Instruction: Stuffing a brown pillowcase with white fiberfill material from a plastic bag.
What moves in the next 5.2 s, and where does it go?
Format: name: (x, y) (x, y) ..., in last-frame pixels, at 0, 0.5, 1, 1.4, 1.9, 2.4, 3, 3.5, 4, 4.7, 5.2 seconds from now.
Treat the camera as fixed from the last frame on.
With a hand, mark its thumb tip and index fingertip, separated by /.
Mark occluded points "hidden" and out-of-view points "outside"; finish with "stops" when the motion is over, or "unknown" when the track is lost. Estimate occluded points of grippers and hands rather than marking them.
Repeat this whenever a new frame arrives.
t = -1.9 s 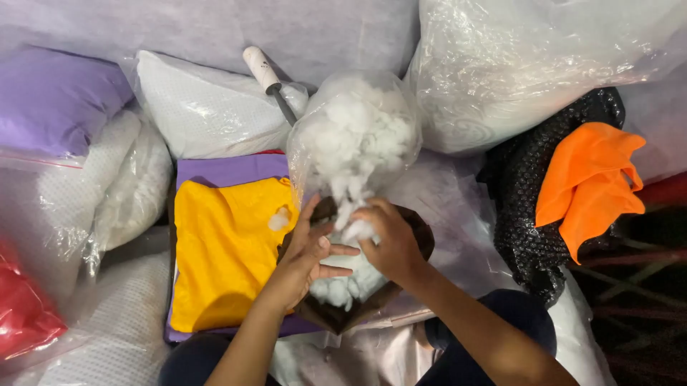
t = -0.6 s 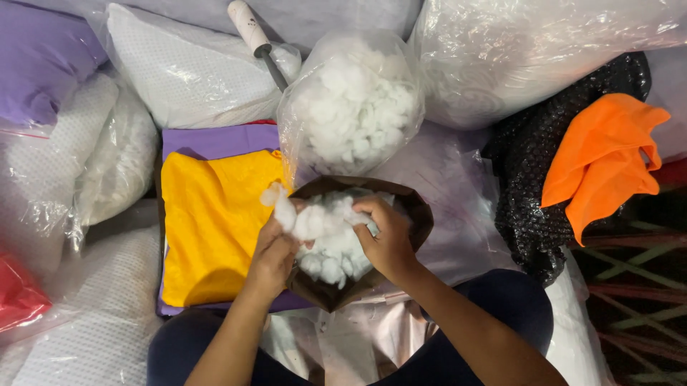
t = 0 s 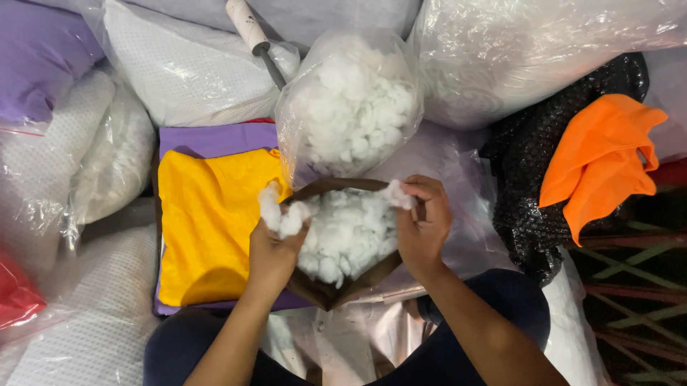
white fiberfill clump: (283, 214) (277, 217) (293, 225) (276, 218) (252, 213) (240, 218) (313, 235) (336, 245) (273, 210) (337, 249) (334, 256)
left hand: (308, 222)/(295, 213) (302, 220)/(292, 211) (318, 233)/(303, 215) (302, 225)/(292, 215) (270, 215)/(256, 208) (271, 222)/(253, 206) (323, 238)/(323, 230) (317, 260)/(322, 236) (285, 216)/(275, 213) (323, 263)/(329, 236) (322, 271)/(330, 242)
right hand: (402, 192)/(402, 189) (335, 227)/(318, 217) (331, 260)/(337, 212) (381, 202)/(380, 200) (459, 176)/(465, 181) (465, 175)/(470, 184) (359, 255)/(362, 248) (354, 239)/(353, 233) (406, 213)/(406, 213) (360, 234)/(360, 237) (346, 265)/(332, 242)

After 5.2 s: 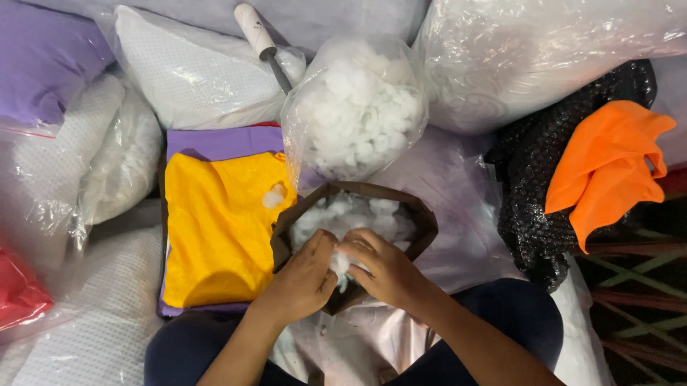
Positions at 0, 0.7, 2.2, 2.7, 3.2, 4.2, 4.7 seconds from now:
left hand: (328, 275)/(337, 247) (319, 265)/(336, 234) (343, 259)/(347, 222) (334, 246)/(334, 213) (333, 239)/(333, 208) (328, 241)/(334, 217) (320, 220)/(319, 190)
right hand: (352, 270)/(339, 247) (345, 268)/(338, 259) (359, 269)/(348, 235) (352, 255)/(360, 215) (352, 253)/(358, 236) (335, 139)/(339, 104) (358, 163)/(341, 153)

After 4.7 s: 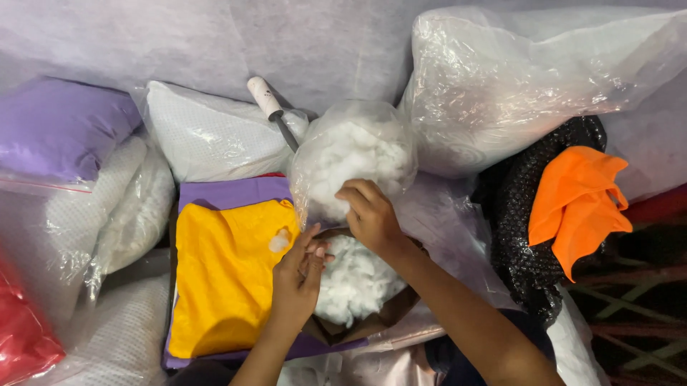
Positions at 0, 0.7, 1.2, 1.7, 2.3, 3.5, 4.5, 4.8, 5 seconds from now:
white fiberfill tuft: (339, 206) (342, 236) (318, 212) (313, 216) (330, 249) hidden hidden hidden hidden
left hand: (323, 256)/(321, 229) (325, 230)/(332, 211) (314, 224)/(312, 211) (321, 229)/(311, 218) (338, 244)/(336, 222) (332, 245)/(319, 238) (324, 209)/(323, 187) (331, 209)/(332, 203) (329, 233)/(336, 234)
right hand: (354, 204)/(339, 196) (368, 250)/(348, 249) (375, 271)/(376, 266) (362, 232)/(372, 216) (338, 250)/(328, 245) (336, 208)/(326, 191) (361, 253)/(367, 231) (355, 228)/(367, 192) (344, 222)/(338, 216)

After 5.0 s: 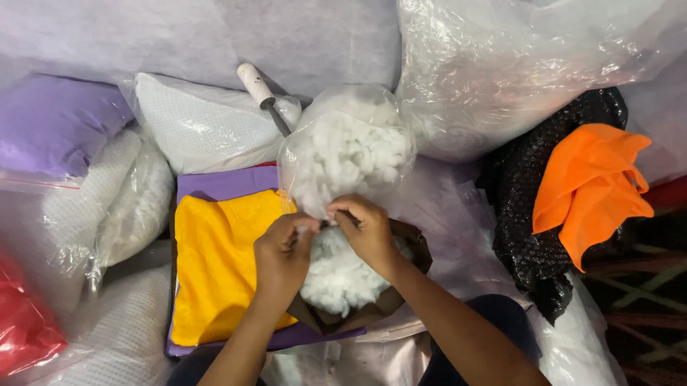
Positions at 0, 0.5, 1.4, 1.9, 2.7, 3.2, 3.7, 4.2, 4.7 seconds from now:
brown pillowcase: (351, 274) (351, 274) (351, 274) (351, 274) (342, 262) (348, 262) (348, 269) (344, 261) (344, 261)
white fiberfill tuft: (320, 208) (328, 216) (387, 204) (362, 232) (369, 225) hidden hidden hidden hidden
white fiberfill tuft: hidden hidden hidden hidden hidden hidden (308, 176) (313, 207) (319, 258)
left hand: (315, 226)/(320, 227) (328, 239)/(315, 203) (295, 240)/(297, 239) (315, 254)/(312, 243) (333, 258)/(331, 232) (335, 241)/(335, 219) (298, 187)/(303, 170) (320, 241)/(318, 228) (315, 276)/(317, 259)
right hand: (333, 213)/(326, 208) (347, 223)/(340, 218) (406, 208)/(407, 194) (374, 241)/(368, 235) (376, 237)/(369, 227) (371, 237)/(359, 231) (381, 234)/(366, 228) (353, 246)/(364, 200) (347, 270)/(341, 257)

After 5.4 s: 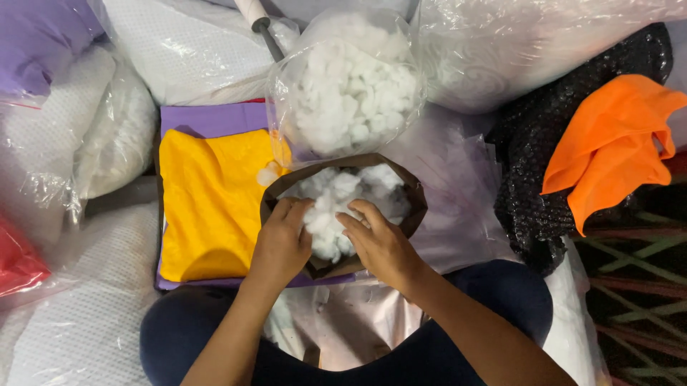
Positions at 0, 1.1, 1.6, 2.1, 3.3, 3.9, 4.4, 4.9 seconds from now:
brown pillowcase: (343, 216) (343, 216) (343, 216) (343, 216) (333, 221) (338, 221) (344, 225) (352, 226)
white fiberfill tuft: (325, 218) (331, 225) (308, 226) (328, 228) hidden hidden hidden hidden
left hand: (306, 225)/(314, 202) (303, 231)/(306, 222) (299, 223)/(302, 213) (301, 230)/(310, 225) (346, 247)/(345, 226) (372, 234)/(379, 205) (358, 142)/(344, 93) (329, 97)/(314, 76)
right hand: (347, 230)/(337, 216) (367, 216)/(364, 217) (333, 257)/(330, 257) (357, 223)/(353, 214) (415, 205)/(414, 195) (420, 201)/(415, 192) (418, 198)/(418, 193) (422, 179)/(430, 167)

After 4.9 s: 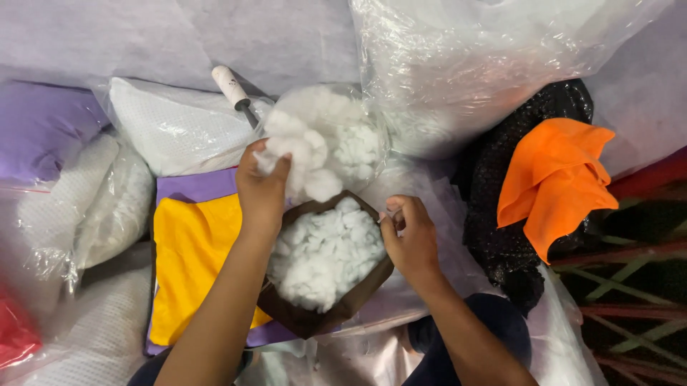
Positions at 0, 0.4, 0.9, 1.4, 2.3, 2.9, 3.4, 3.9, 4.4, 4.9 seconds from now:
large white fiberfill clump: (297, 158) (296, 182) (275, 182) (290, 182) (294, 176) (277, 174) (284, 176) (287, 186) (268, 181) (272, 182)
left hand: (292, 156)/(278, 141) (306, 198)/(290, 188) (281, 207)/(256, 174) (292, 202)/(292, 189) (305, 198)/(308, 195) (290, 191)/(280, 201) (293, 200)/(284, 186) (317, 226)/(317, 212) (283, 206)/(252, 184) (270, 210)/(252, 192)
right hand: (384, 214)/(389, 204) (320, 216)/(317, 199) (373, 178)/(376, 167) (373, 197)/(366, 183) (330, 210)/(327, 200) (364, 239)/(358, 223) (366, 250)/(358, 238) (322, 227)/(314, 225) (343, 254)/(343, 240) (345, 274)/(337, 264)

